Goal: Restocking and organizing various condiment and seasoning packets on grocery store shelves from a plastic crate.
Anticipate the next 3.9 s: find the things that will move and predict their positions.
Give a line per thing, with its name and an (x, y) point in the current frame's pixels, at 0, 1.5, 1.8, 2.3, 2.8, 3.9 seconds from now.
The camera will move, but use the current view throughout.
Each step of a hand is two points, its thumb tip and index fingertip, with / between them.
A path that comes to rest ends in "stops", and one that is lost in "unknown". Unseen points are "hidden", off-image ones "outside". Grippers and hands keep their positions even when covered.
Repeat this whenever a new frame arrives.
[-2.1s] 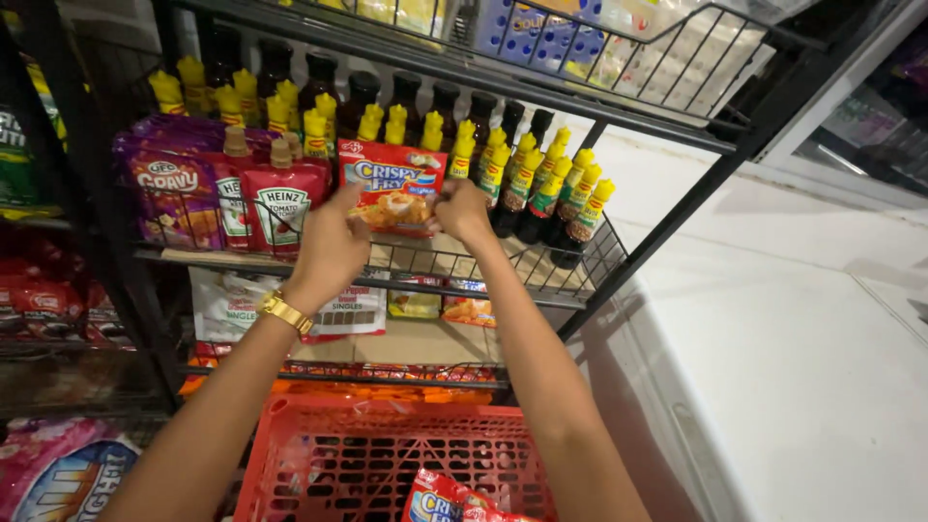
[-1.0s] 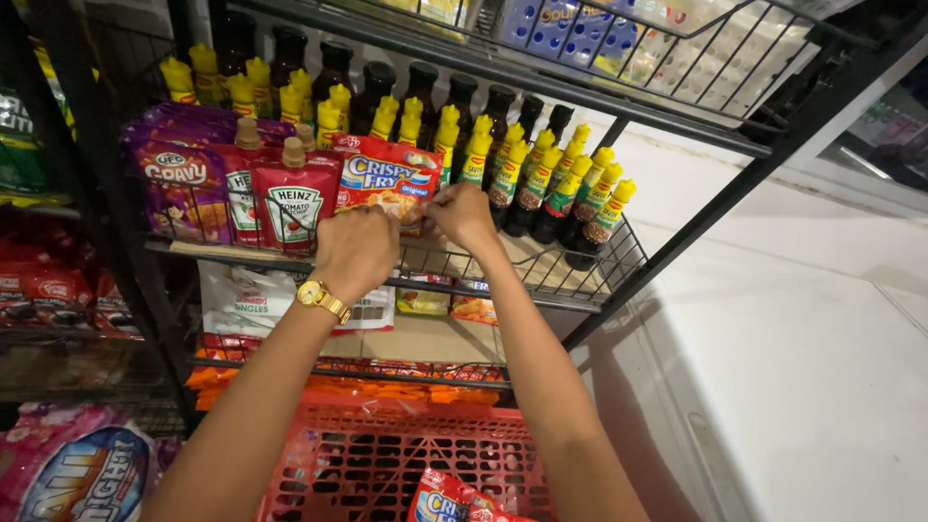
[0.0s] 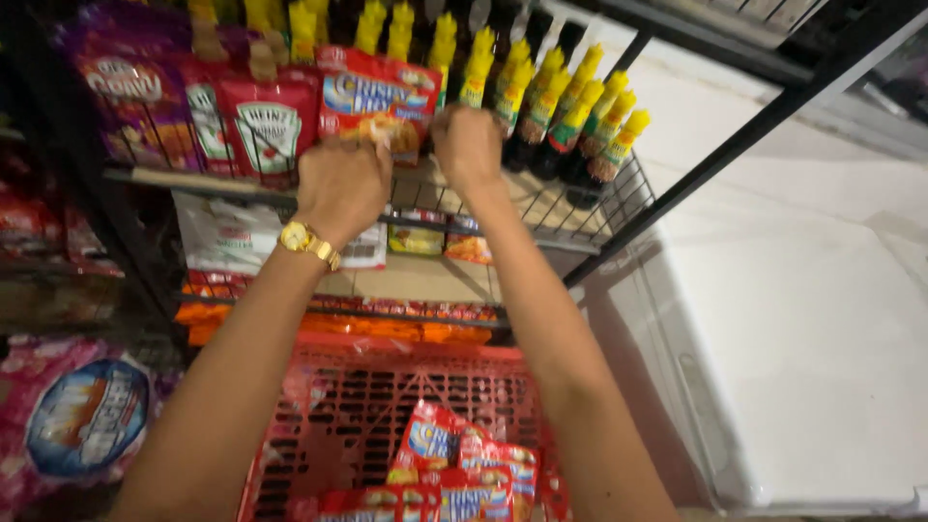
red Crispy Fry packet: (476, 500) (488, 518) (493, 519) (478, 418) (463, 336) (497, 327)
left hand: (385, 145)/(365, 167) (438, 464)/(432, 469) (441, 462)/(436, 461) (461, 441)/(449, 437) (451, 381)/(458, 380) (428, 350)/(450, 364)
right hand: (434, 121)/(441, 121) (490, 476)/(485, 465) (484, 479)/(481, 476) (495, 406)/(494, 402) (529, 375)/(504, 371) (525, 374)/(511, 375)

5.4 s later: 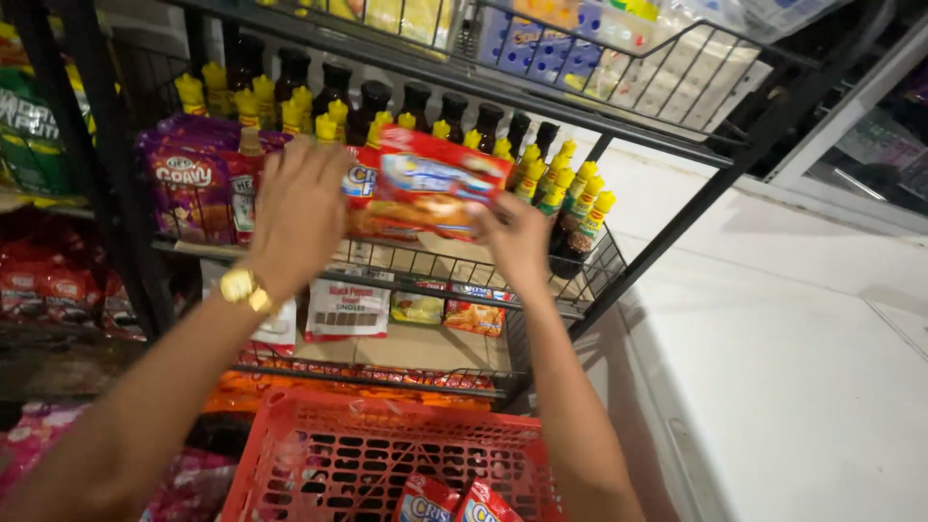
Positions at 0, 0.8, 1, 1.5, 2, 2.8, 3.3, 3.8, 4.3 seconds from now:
red Crispy Fry packet: (432, 186) (386, 202) (387, 204) (386, 205) (382, 253) stops
red Crispy Fry packet: (486, 507) (486, 507) (486, 507) (486, 507) (486, 507) (486, 507) (490, 513) (467, 461) (462, 405)
left hand: (337, 192)/(349, 161) (339, 187)/(337, 171) (332, 195)/(343, 168) (343, 204)/(356, 179) (435, 292)/(443, 281) (428, 499)/(426, 501) (416, 480)/(419, 473) outside/(430, 517) (443, 456)/(444, 453)
right hand: (472, 208)/(474, 207) (415, 211)/(425, 220) (415, 213)/(424, 221) (417, 219)/(434, 226) (449, 281)/(446, 271) (508, 500)/(495, 500) (505, 511)/(501, 505) (471, 485)/(466, 480) (511, 472)/(497, 443)

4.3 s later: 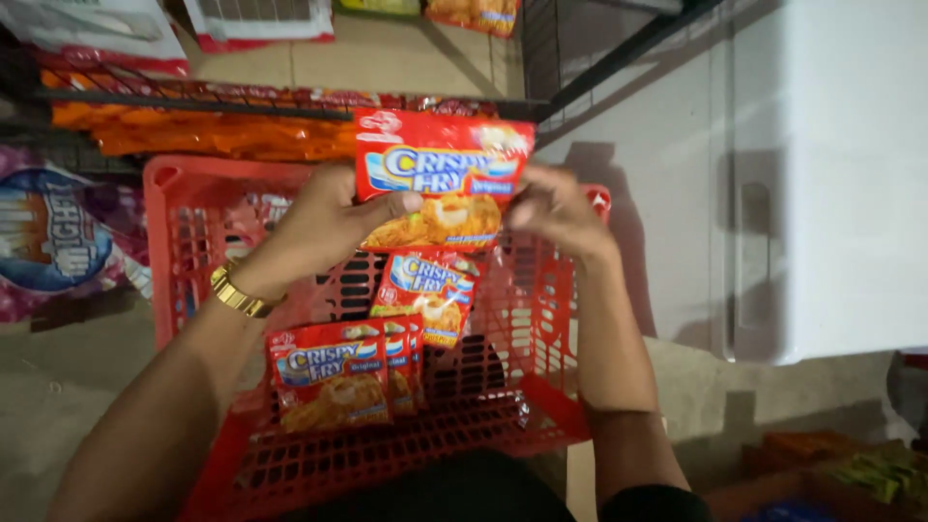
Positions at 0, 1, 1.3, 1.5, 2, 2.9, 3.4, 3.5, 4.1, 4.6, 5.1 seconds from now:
red Crispy Fry packet: (439, 181) (438, 161) (443, 108) outside outside outside outside outside outside outside outside
left hand: (420, 206)/(423, 195) (413, 193)/(410, 167) (370, 104)/(364, 89) outside outside outside outside outside outside outside (428, 229)/(415, 238)
right hand: (514, 214)/(497, 177) (471, 184)/(471, 164) (484, 123)/(484, 110) outside/(486, 2) outside outside outside outside outside outside (475, 240)/(470, 232)

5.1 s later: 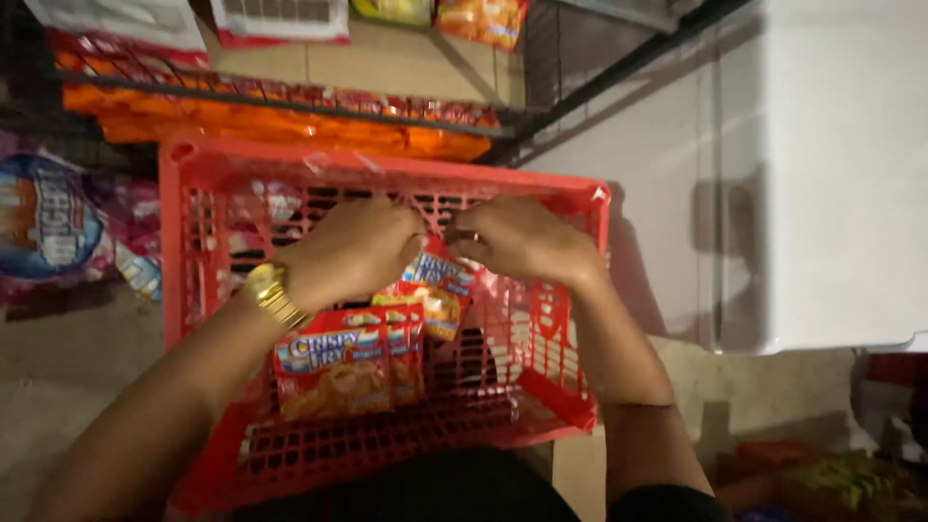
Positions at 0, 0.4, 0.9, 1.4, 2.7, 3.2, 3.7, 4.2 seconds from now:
red Crispy Fry packet: (432, 287) (432, 287) (432, 287) (432, 287) (443, 246) (449, 236) (460, 147) outside
left hand: (412, 235)/(400, 243) (383, 221)/(378, 214) (407, 243)/(402, 232) (564, 407)/(575, 409) (416, 219)/(416, 214) (415, 229)/(410, 225) (376, 157)/(382, 130) outside
right hand: (457, 246)/(453, 239) (474, 235)/(458, 236) (452, 226)/(451, 221) (435, 235)/(431, 234) (477, 254)/(478, 246) (488, 226)/(484, 201) (499, 144)/(490, 115) outside

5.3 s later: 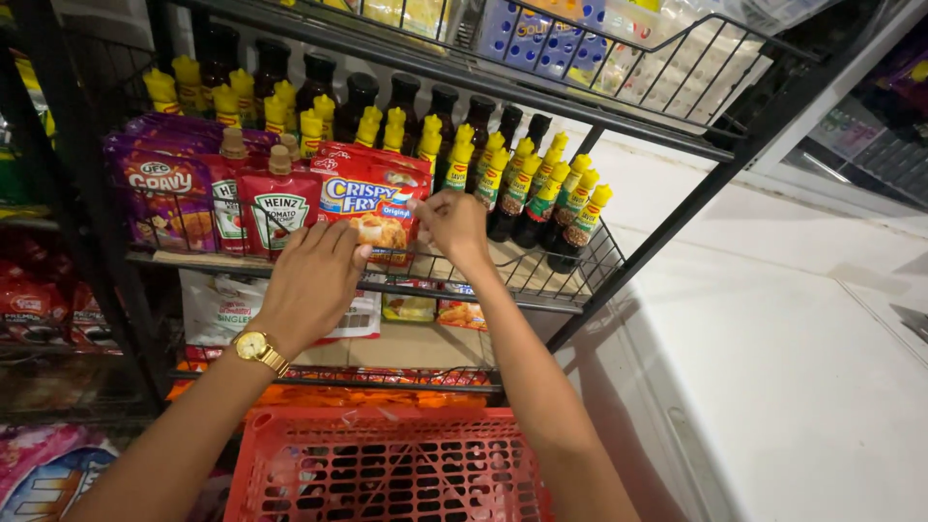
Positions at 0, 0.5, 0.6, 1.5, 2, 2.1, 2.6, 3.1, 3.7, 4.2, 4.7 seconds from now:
red Crispy Fry packet: outside outside outside outside outside outside outside (405, 521) (437, 480) (455, 321) (393, 201)
left hand: (367, 249)/(353, 241) (365, 254)/(351, 239) (372, 263)/(364, 242) outside outside outside (401, 510)/(403, 507) (412, 508)/(415, 504) (415, 488)/(420, 481) (402, 318)/(408, 305) (360, 151)/(362, 148)
right hand: (409, 204)/(421, 220) (434, 220)/(439, 215) (451, 243)/(454, 237) outside outside outside/(433, 521) (428, 508)/(422, 491) (426, 510)/(428, 488) (453, 472)/(454, 447) (495, 323)/(490, 305) (432, 193)/(440, 183)

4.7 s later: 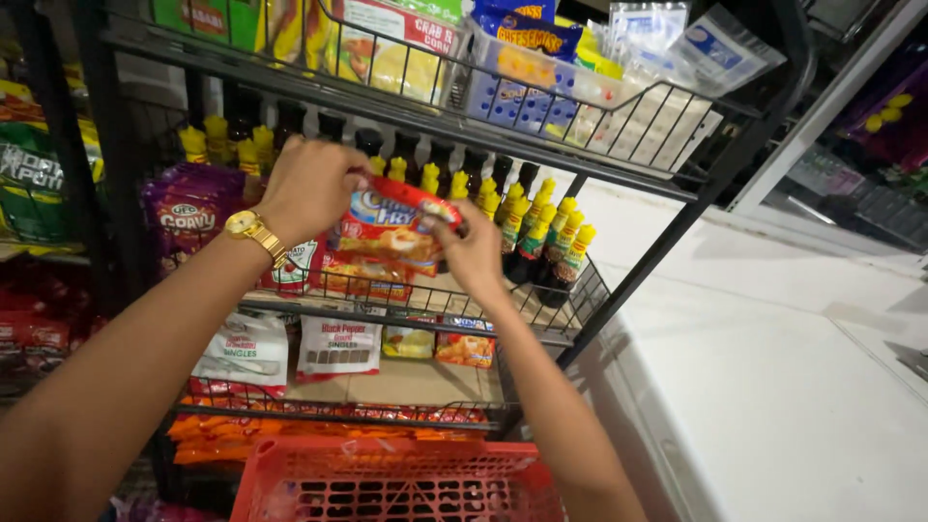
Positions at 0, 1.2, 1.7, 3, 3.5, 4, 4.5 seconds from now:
red Crispy Fry packet: (392, 226) (378, 236) (378, 247) (375, 256) (377, 314) hidden hidden
left hand: (363, 183)/(366, 181) (323, 221)/(334, 213) (338, 223)/(341, 198) (328, 238)/(334, 201) (403, 389)/(401, 385) outside outside
right hand: (426, 220)/(434, 211) (405, 247)/(412, 224) (402, 251)/(411, 228) (409, 240)/(418, 224) (422, 360)/(420, 343) outside outside

